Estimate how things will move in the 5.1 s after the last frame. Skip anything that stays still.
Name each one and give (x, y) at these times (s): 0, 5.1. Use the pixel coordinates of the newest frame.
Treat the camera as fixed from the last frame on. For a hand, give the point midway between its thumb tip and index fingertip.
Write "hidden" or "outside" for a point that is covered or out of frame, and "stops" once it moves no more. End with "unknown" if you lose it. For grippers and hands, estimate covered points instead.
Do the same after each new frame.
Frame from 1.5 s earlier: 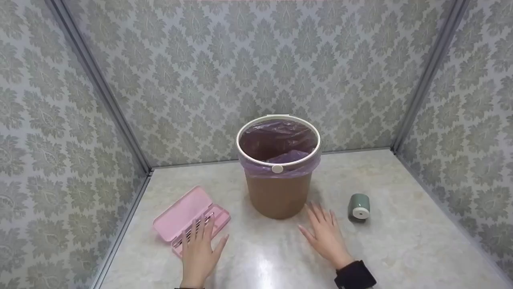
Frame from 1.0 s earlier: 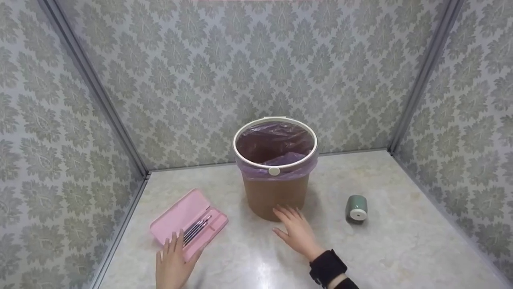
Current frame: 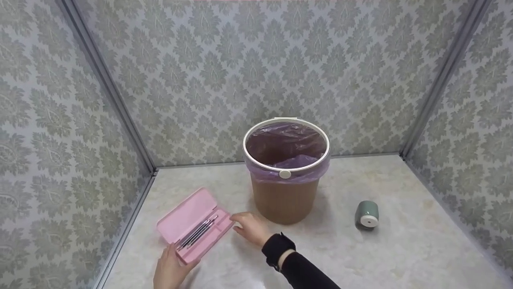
blue pencil: (201, 234) (232, 232)
right hand: (228, 222) (241, 225)

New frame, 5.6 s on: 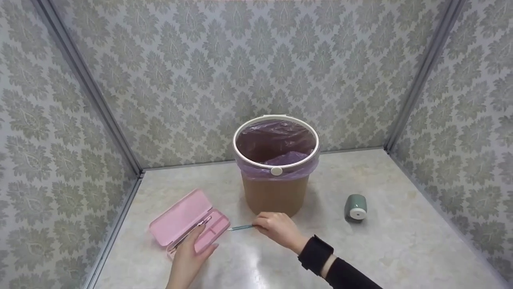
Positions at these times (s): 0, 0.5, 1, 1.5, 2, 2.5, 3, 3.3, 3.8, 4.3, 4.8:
blue pencil: (244, 227) (263, 230) (279, 237) (283, 243) (285, 244) (280, 247) (282, 250) (287, 250) (287, 250) (286, 248) (289, 251)
left hand: (207, 232) (238, 229) (266, 229) (279, 235) (280, 237) (279, 239) (280, 250) (282, 250) (281, 248) (273, 248) (273, 253)
right hand: (250, 224) (265, 234) (277, 244) (280, 248) (281, 250) (290, 242) (291, 243) (288, 248) (288, 248) (298, 245) (301, 246)

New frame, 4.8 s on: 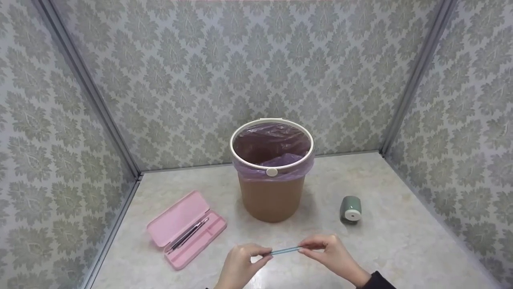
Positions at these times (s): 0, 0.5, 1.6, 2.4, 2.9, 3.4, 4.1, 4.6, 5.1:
blue pencil: (284, 250) (286, 253) (277, 254) (277, 251) (276, 252) (275, 251) (273, 255) (273, 258) (271, 261)
green crank pencil sharpener: (351, 209) (351, 209) (351, 209) hidden hidden (345, 217) (316, 254) (306, 262) (304, 260)
left hand: (268, 252) (270, 253) (261, 255) (261, 253) (260, 253) (260, 253) (259, 257) (259, 260) (257, 263)
right hand: (295, 246) (298, 248) (347, 215) unknown

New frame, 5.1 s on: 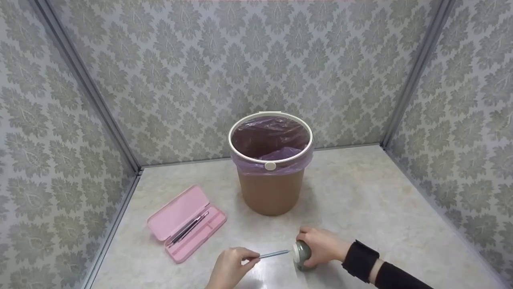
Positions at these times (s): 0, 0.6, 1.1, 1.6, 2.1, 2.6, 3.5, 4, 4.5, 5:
green crank pencil sharpener: (302, 253) (305, 253) (304, 253) (301, 254) (296, 254) (294, 254) stops
right hand: (297, 252) (296, 250) (295, 251) (292, 252) (287, 253) stops

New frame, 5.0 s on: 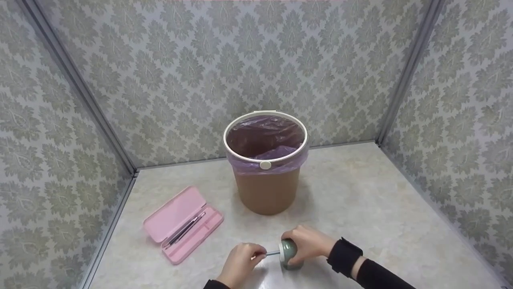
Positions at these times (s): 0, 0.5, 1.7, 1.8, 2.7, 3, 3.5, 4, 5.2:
green crank pencil sharpener: (289, 251) (288, 252) (277, 253) stops
right hand: (282, 252) (281, 253) (272, 253) (274, 253) (274, 246) (279, 242) (286, 239) stops

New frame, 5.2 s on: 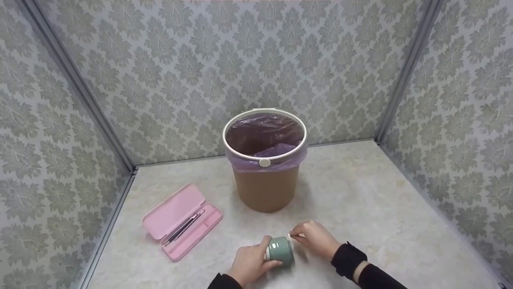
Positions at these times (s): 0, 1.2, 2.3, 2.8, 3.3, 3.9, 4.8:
right hand: (286, 235) (287, 245) (289, 254) (289, 257) unknown

